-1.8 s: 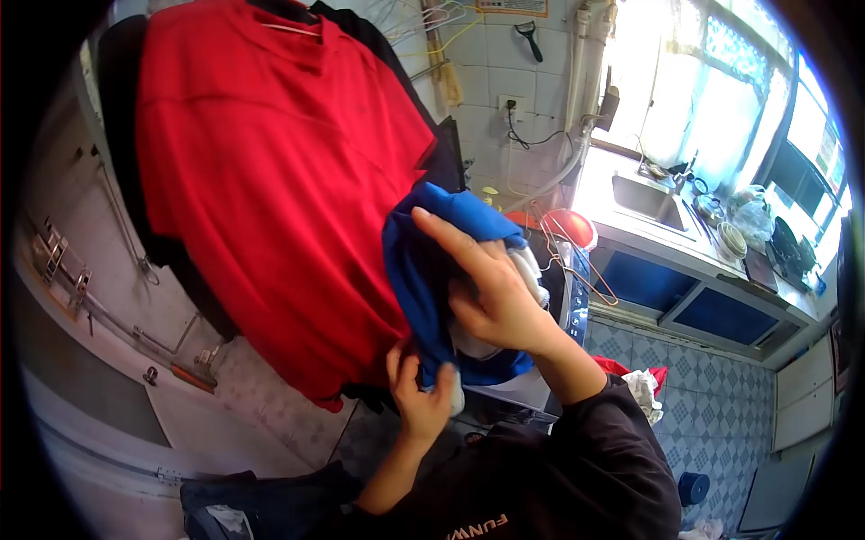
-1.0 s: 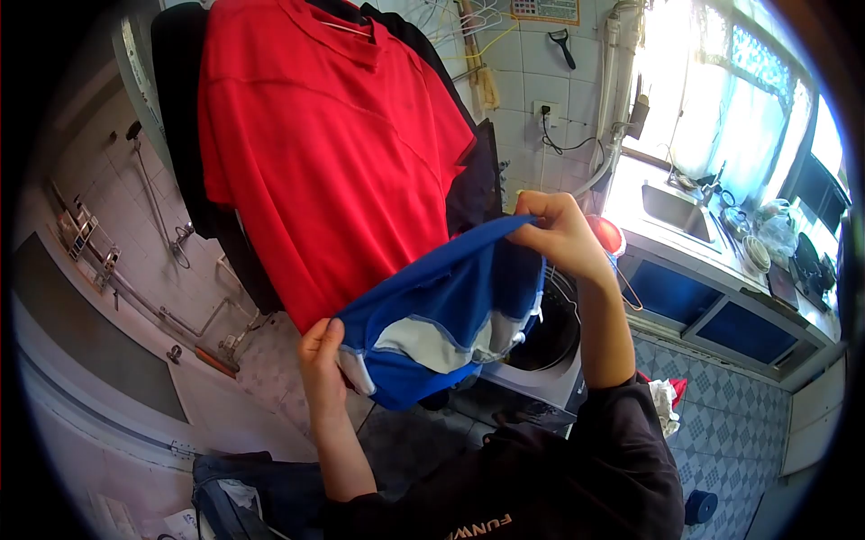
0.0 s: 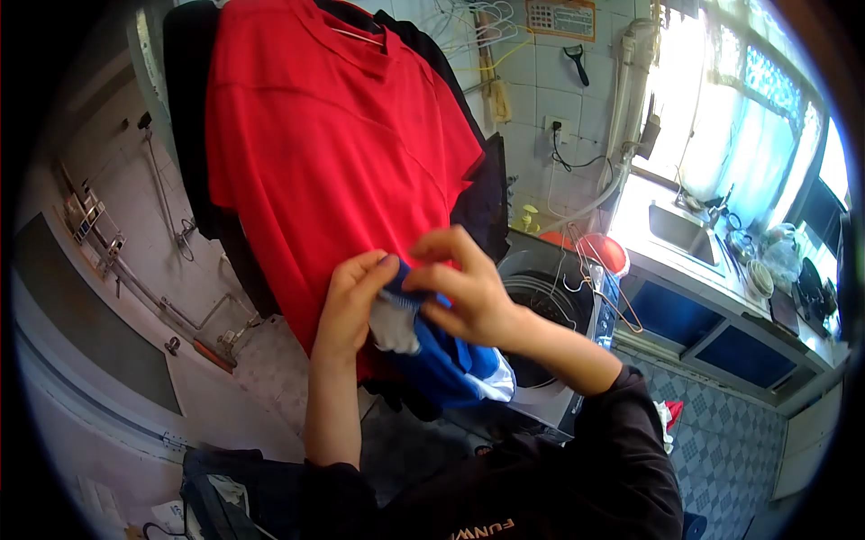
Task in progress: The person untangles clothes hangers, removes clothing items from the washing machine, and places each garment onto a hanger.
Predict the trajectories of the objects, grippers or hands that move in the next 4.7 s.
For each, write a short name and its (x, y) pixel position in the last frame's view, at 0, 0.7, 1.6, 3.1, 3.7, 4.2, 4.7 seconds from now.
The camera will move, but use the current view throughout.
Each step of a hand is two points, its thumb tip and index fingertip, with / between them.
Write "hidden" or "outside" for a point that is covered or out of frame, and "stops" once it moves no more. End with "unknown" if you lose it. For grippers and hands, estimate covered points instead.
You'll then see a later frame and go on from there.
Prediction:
blue and white T-shirt: (439, 354) (320, 329) (285, 434) (398, 310) (365, 468) outside outside
pale pink wire hanger: hidden hidden hidden (518, 65) (357, 412) (279, 472) (270, 480)
left hand: (391, 259)/(402, 263) (308, 358)/(302, 372) (214, 348)/(223, 316) (331, 290)/(348, 262) (310, 367)/(331, 335) (242, 412)/(241, 395) (233, 424)/(228, 415)
right hand: (430, 298)/(413, 283) (276, 77)/(284, 63) (368, 200)/(368, 208) (539, 39)/(536, 47) (477, 352)/(456, 361) (326, 411)/(345, 403) (262, 396)/(293, 378)

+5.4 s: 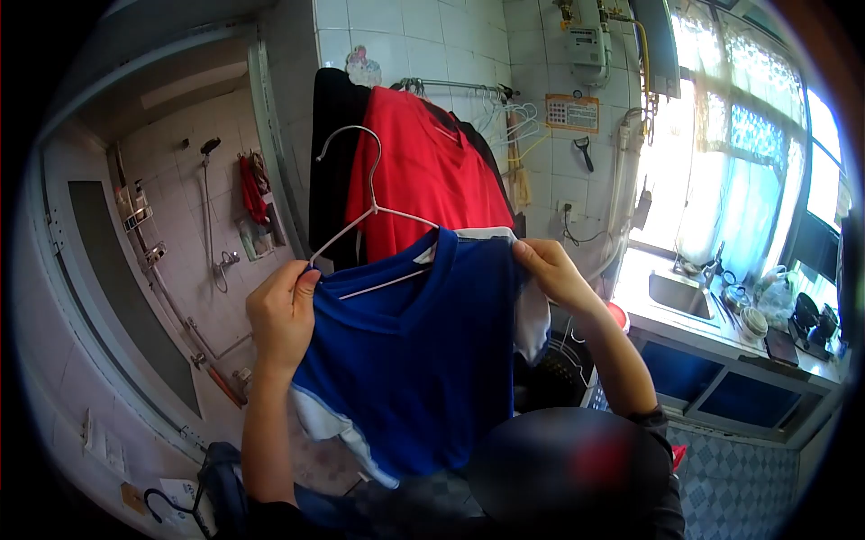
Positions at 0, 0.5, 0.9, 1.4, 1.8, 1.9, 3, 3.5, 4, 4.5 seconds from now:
blue and white T-shirt: (412, 354) (461, 246) (460, 210) (456, 198) (409, 229) (394, 238) (465, 391) (360, 289) (439, 433) (439, 433)
pale pink wire hanger: (381, 236) (445, 147) (441, 135) (421, 118) (404, 121) hidden hidden hidden hidden hidden
small navy garment: hidden hidden hidden hidden hidden hidden hidden (515, 358) (504, 367) (496, 387)
left hand: (318, 268)/(307, 269) (393, 162)/(379, 156) (436, 239)/(434, 238) (405, 206)/(386, 200) (410, 360)/(395, 355) (418, 382)/(406, 380) (501, 402)/(499, 407) (504, 398)/(503, 396) (478, 389)/(474, 386) (496, 399)/(492, 393)
right hand: (517, 238)/(515, 265) (504, 158)/(504, 170) (485, 146)/(481, 162) (462, 130)/(458, 139) (465, 338)/(468, 305) (469, 363)/(470, 335) (496, 431)/(498, 436) (517, 352)/(524, 358) (522, 330)/(529, 342) (494, 447)/(497, 444)

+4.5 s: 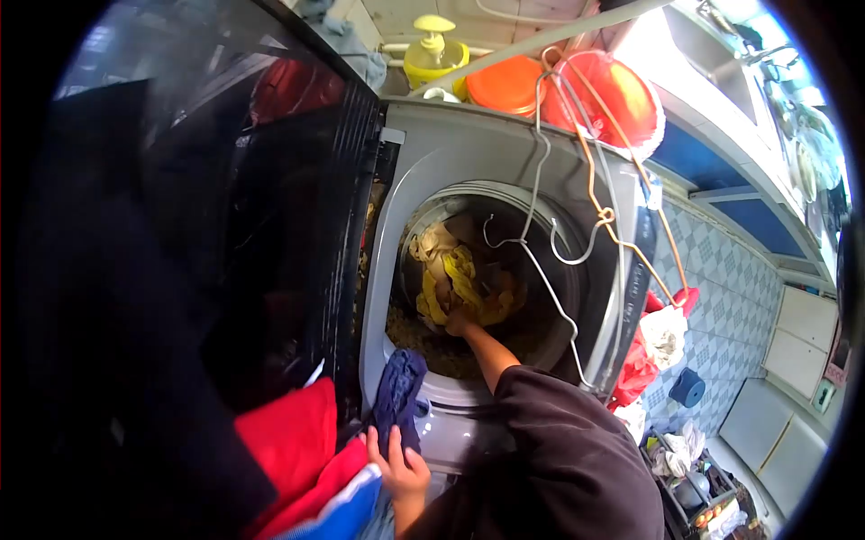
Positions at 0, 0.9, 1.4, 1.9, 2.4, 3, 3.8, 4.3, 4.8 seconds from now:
small navy garment: (399, 394) (400, 394) (401, 391) (398, 407) (394, 467) (412, 444) hidden hidden hidden
small grey-purple garment: hidden (419, 278) (418, 292) (424, 290) (459, 383) (386, 411) (396, 380) stops
yellow printed T-shirt: (459, 283) (511, 284) (510, 275) (510, 275) (510, 275) (510, 275) (510, 275) (510, 275) (481, 293)
left hand: (406, 449)/(395, 430) (409, 451)/(395, 433) (408, 446)/(394, 433) (411, 455)/(399, 436) (408, 500)/(391, 486) (413, 453)/(410, 439) (405, 437)/(412, 431) stops
right hand: (444, 325)/(448, 310) (465, 270)/(469, 257) (414, 298)/(417, 300) (425, 269)/(417, 274) (417, 379)/(439, 376) (424, 413)/(436, 403) (472, 256)/(472, 239) (467, 256)/(471, 252) (429, 307)/(441, 287)

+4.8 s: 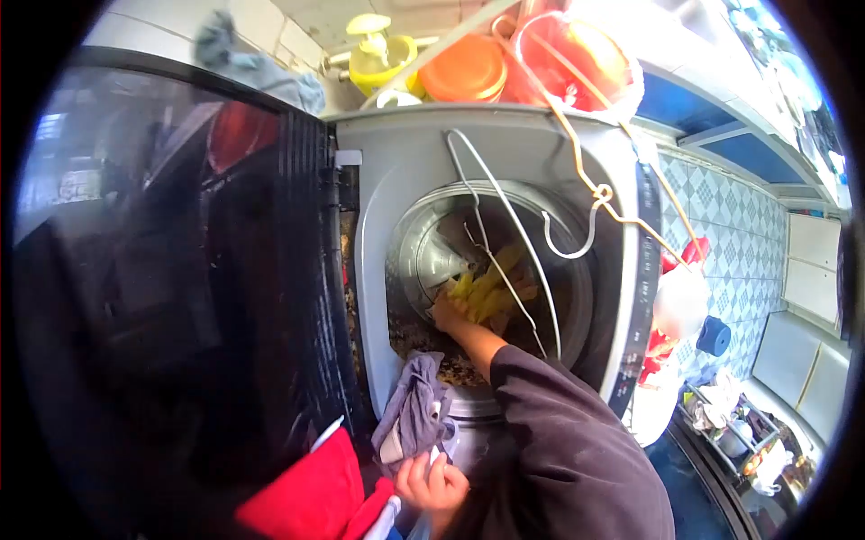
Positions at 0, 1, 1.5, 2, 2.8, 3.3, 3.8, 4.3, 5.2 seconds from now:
small grey-purple garment: (414, 412) hidden hidden hidden (429, 502) stops
yellow printed T-shirt: (487, 290) hidden hidden hidden outside outside outside outside outside

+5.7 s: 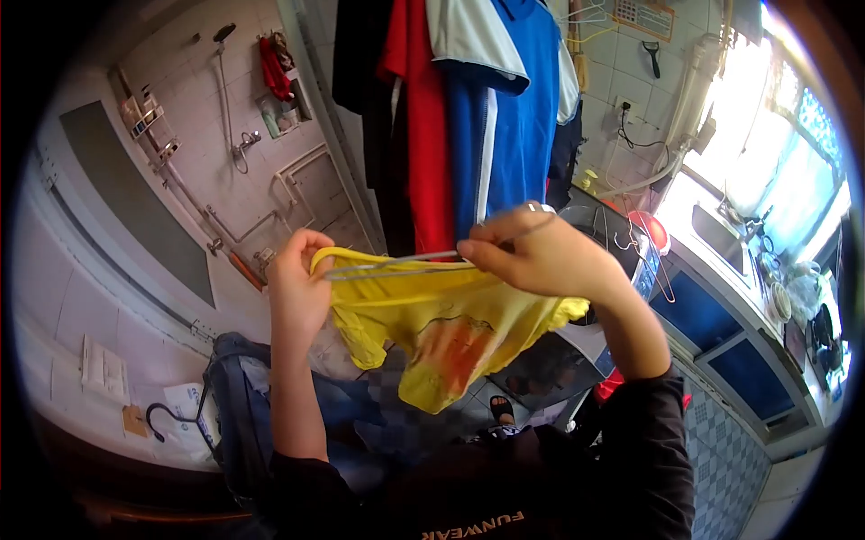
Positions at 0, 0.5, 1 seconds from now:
yellow printed T-shirt: (446, 321) (433, 340) (446, 299)
grey wire hanger: (453, 256) (443, 248) (463, 208)
left hand: (327, 257)/(325, 246) (372, 237)/(385, 220) (299, 215)/(306, 200)
right hand: (474, 248)/(481, 250) (431, 249)/(448, 254) (476, 201)/(500, 214)

